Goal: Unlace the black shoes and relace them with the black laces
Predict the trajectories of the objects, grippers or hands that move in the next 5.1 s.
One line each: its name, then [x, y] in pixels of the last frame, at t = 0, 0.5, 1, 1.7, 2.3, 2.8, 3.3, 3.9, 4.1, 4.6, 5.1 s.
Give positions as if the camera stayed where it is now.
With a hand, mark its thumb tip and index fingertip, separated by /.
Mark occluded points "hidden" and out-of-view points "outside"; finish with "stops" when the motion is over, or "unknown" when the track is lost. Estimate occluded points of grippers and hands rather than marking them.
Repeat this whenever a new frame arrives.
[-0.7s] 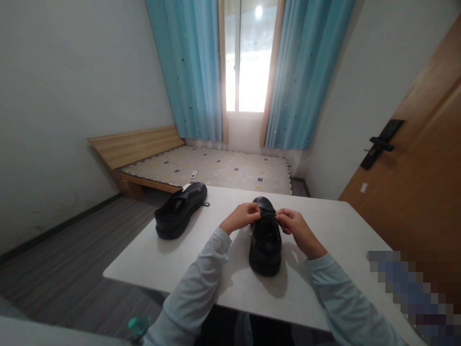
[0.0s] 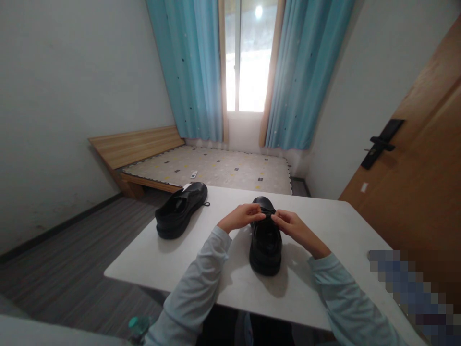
black leather shoe with tied laces: [265, 237] [265, 238] [265, 238] [266, 238] [266, 239] [267, 238] [264, 237] [264, 235] [265, 235] [274, 230] [315, 211]
left hand: [266, 217]/[258, 220] [265, 215]/[259, 219] [264, 215]/[255, 220] [259, 219]/[250, 222] [259, 218]/[251, 222] [250, 206]/[249, 209] [248, 212]/[247, 212] stops
right hand: [271, 215]/[277, 224] [271, 218]/[278, 226] [273, 214]/[283, 224] [276, 220]/[285, 229] [275, 221]/[283, 231] [281, 207]/[283, 212] [258, 253]/[261, 240] [262, 259]/[262, 252] [265, 257]/[264, 250] [284, 240]/[278, 234] [321, 215]/[320, 208]

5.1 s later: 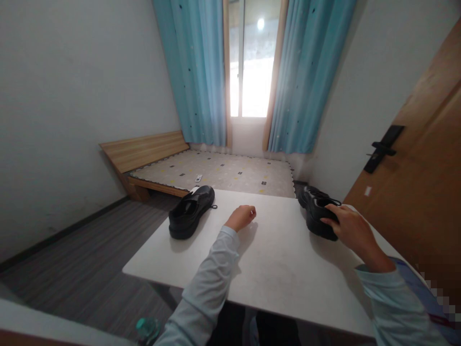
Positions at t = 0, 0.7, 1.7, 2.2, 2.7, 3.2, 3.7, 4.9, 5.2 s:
black leather shoe with tied laces: [319, 212] [336, 212] [333, 210] [340, 214] stops
black leather shoe without laces: [191, 212] [191, 212] [191, 212] [191, 212] [191, 212] [192, 210] [201, 210] [264, 224] [278, 225]
left hand: [253, 214]/[255, 217] [253, 215]/[255, 217] [253, 216]/[254, 218] [253, 215]/[254, 217] [238, 208]/[236, 206] [205, 216]/[199, 208] [206, 216]/[209, 215] [281, 236]/[280, 232] [299, 241]/[296, 237]
right hand: [324, 216]/[324, 210] [343, 216]/[340, 214] [325, 216]/[323, 205] [273, 225]/[266, 223] [275, 229]/[270, 231] [276, 232]/[271, 233] [276, 234]/[272, 235] [280, 220]/[279, 208] [294, 220]/[288, 210]

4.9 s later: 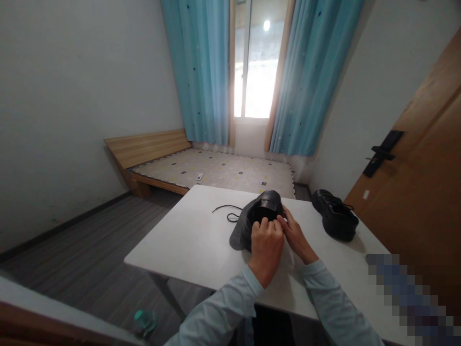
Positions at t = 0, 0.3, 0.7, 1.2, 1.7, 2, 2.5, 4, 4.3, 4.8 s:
black leather shoe without laces: [262, 219] [276, 221] [286, 226] [292, 232] [289, 233] [290, 232] [289, 232] [298, 236] [298, 236] [295, 232]
gray insole: [238, 234] [238, 234] [238, 234] [247, 219] [240, 216] [240, 206] [265, 217] [280, 221] [285, 230] [281, 251]
left hand: [278, 229]/[277, 226] [295, 235]/[292, 231] [308, 243]/[304, 240] [266, 223]/[265, 215] [248, 218]/[249, 216] [247, 210]/[245, 202] [269, 214]/[262, 205] [277, 219]/[265, 197] [273, 208]/[266, 193] [273, 217]/[275, 214]
right hand: [278, 215]/[277, 205] [291, 217]/[286, 207] [306, 216]/[296, 211] [312, 217]/[302, 214] [308, 217]/[297, 213] [307, 216]/[297, 214] [306, 215]/[298, 213] [291, 211]/[290, 215] [288, 216]/[291, 224] [299, 220]/[292, 208]

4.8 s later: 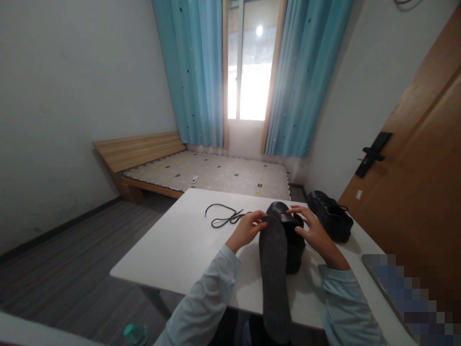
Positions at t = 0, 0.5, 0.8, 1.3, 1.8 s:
black leather shoe without laces: [290, 240] [288, 239] [277, 227] [275, 244] [279, 223]
gray insole: [274, 271] [275, 272] [273, 269] [248, 266] [275, 285]
left hand: [267, 225]/[270, 222] [270, 221]/[269, 224] [262, 212]/[262, 214] [269, 218]/[271, 217] [274, 219]/[278, 221]
right hand: [294, 227]/[287, 215] [283, 219]/[280, 215] [274, 217]/[274, 214] [276, 218]/[274, 216] [278, 217]/[275, 217]

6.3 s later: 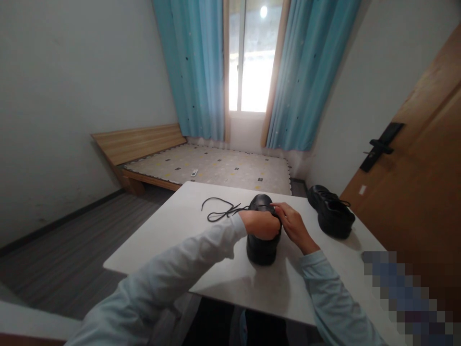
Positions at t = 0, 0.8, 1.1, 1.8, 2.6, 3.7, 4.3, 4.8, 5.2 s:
black leather shoe without laces: [263, 235] [265, 225] [265, 226] [262, 228] [263, 230] [261, 230] stops
left hand: [281, 226]/[278, 226] [267, 258]/[269, 240] [266, 261]/[262, 243] [263, 261]/[263, 242] [242, 190]/[244, 190] [238, 206]/[236, 205] [246, 200]/[248, 200] [249, 204]/[252, 205] [252, 205]/[253, 203]
right hand: [276, 207]/[270, 206] [278, 206]/[271, 206] [276, 208]/[270, 209] [268, 215]/[263, 216] [268, 215]/[263, 209] [266, 217]/[255, 205] [262, 218]/[255, 209] [263, 218]/[255, 209] [266, 210]/[259, 205]

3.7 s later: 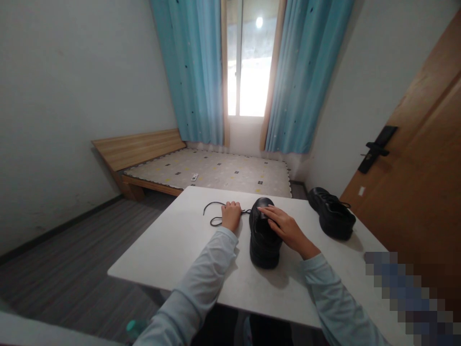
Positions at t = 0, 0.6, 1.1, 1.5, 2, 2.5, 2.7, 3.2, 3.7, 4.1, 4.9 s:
left hand: [240, 210]/[238, 209] [248, 203]/[251, 204] [251, 208]/[254, 208] [255, 208]/[256, 207] [254, 208]/[256, 207] [255, 208]/[256, 207] [256, 206]/[258, 205] [260, 205]/[262, 207] [262, 204]/[263, 209] [269, 205]/[269, 208] [275, 208]/[276, 210]
right hand: [269, 220]/[258, 209] [266, 221]/[258, 213] [266, 221]/[258, 213] [269, 214]/[262, 209] [270, 212]/[263, 203] [264, 208]/[263, 211] [264, 206]/[262, 210] [264, 202]/[264, 205] [277, 211]/[275, 206] [283, 211]/[280, 205] [284, 212]/[282, 206]

